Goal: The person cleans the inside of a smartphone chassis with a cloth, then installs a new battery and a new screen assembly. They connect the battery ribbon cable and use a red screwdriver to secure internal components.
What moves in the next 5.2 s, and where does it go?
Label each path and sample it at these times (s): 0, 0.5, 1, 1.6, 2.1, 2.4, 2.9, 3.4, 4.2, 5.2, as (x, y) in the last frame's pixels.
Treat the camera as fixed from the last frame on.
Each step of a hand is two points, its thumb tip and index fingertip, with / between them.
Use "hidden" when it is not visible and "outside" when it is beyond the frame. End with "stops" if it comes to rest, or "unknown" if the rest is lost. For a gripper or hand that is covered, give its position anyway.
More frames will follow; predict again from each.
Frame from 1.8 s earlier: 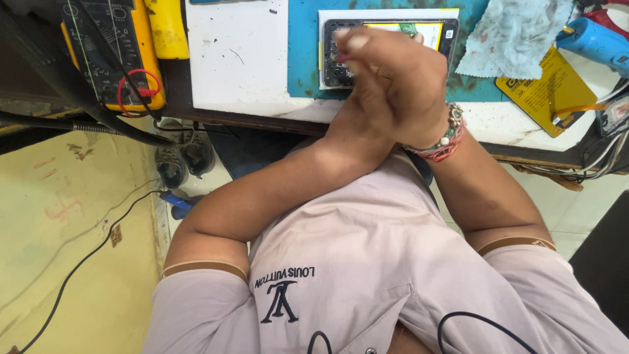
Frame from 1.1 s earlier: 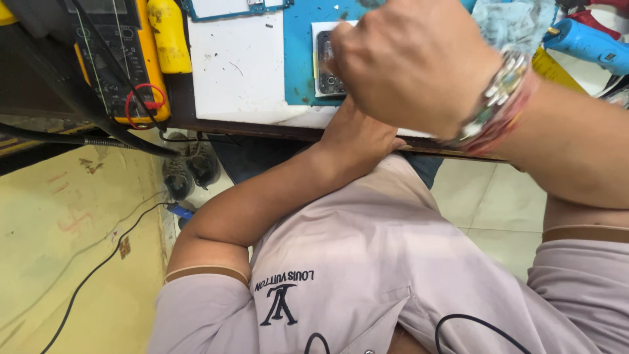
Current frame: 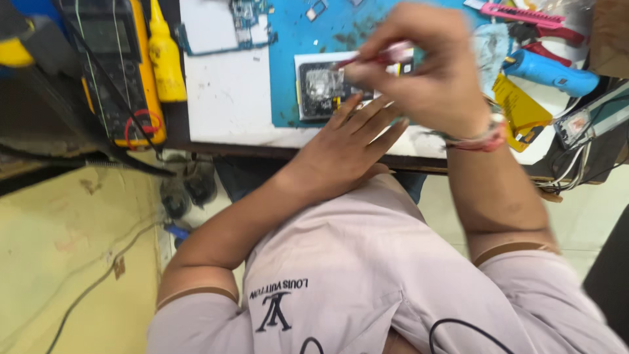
red screwdriver: (381, 55) (352, 99) (336, 100) (322, 108) hidden hidden hidden (344, 77) (370, 102) hidden
left hand: (378, 168)/(392, 124) (332, 127)/(284, 47) (333, 124)/(286, 48) (328, 121)/(286, 46) (317, 116)/(286, 44) (317, 120)/(288, 45) (313, 113)/(287, 45) (328, 122)/(291, 47) stops
right hand: (353, 69)/(368, 55) (353, 105)/(371, 80) (341, 106)/(349, 83) (330, 111)/(324, 100) (327, 110)/(332, 96) (334, 116)/(334, 101) (323, 119)/(331, 112) (336, 82)/(339, 64) (370, 107)/(389, 86) (359, 118)/(371, 112)

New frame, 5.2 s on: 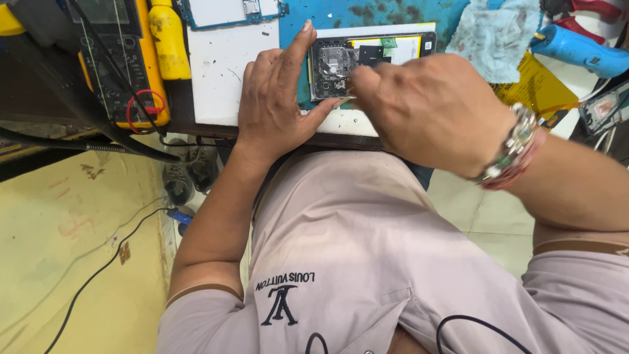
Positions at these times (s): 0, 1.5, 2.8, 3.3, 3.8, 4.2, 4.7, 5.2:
red screwdriver: hidden (380, 16) hidden hidden hidden (517, 18) (490, 50) (488, 53)
right hand: (372, 102)/(385, 95) (362, 26)/(384, 7) (332, 29)/(327, 9) (328, 41)/(319, 17) (333, 37)/(342, 16) (506, 24)/outside (485, 52)/(530, 26) (483, 56)/(524, 31)

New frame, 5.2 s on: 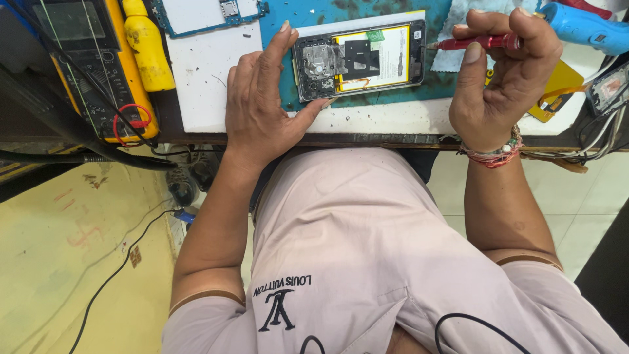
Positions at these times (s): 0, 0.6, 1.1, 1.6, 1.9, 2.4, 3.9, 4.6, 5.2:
red screwdriver: (479, 42) (489, 30) (491, 27) (492, 30) (493, 31) (462, 40) (487, 44) (481, 54) (478, 54)
right hand: (474, 45)/(516, 17) (491, 27)/outside (503, 23)/outside (502, 26)/(544, 0) (497, 29)/(544, 6) (454, 43)/(489, 45) (479, 46)/(525, 18) (473, 58)/(514, 32) (470, 58)/(511, 32)

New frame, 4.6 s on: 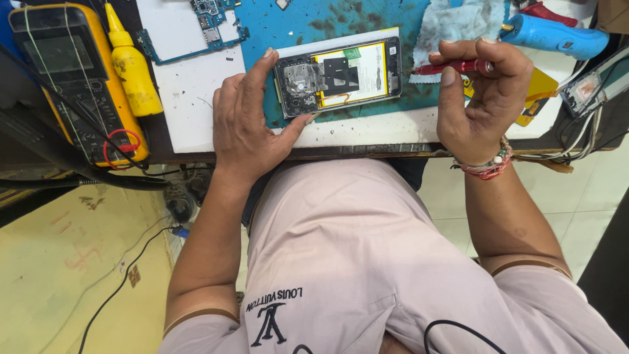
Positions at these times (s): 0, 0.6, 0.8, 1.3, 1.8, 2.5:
red screwdriver: (454, 67) (451, 67) (449, 65) (424, 71) (413, 70) (448, 94)
right hand: (448, 70)/(482, 46) (445, 70)/(479, 46) (440, 66)/(469, 47) (435, 79)/(464, 72) (423, 75)/(453, 67) (441, 100)/(475, 81)

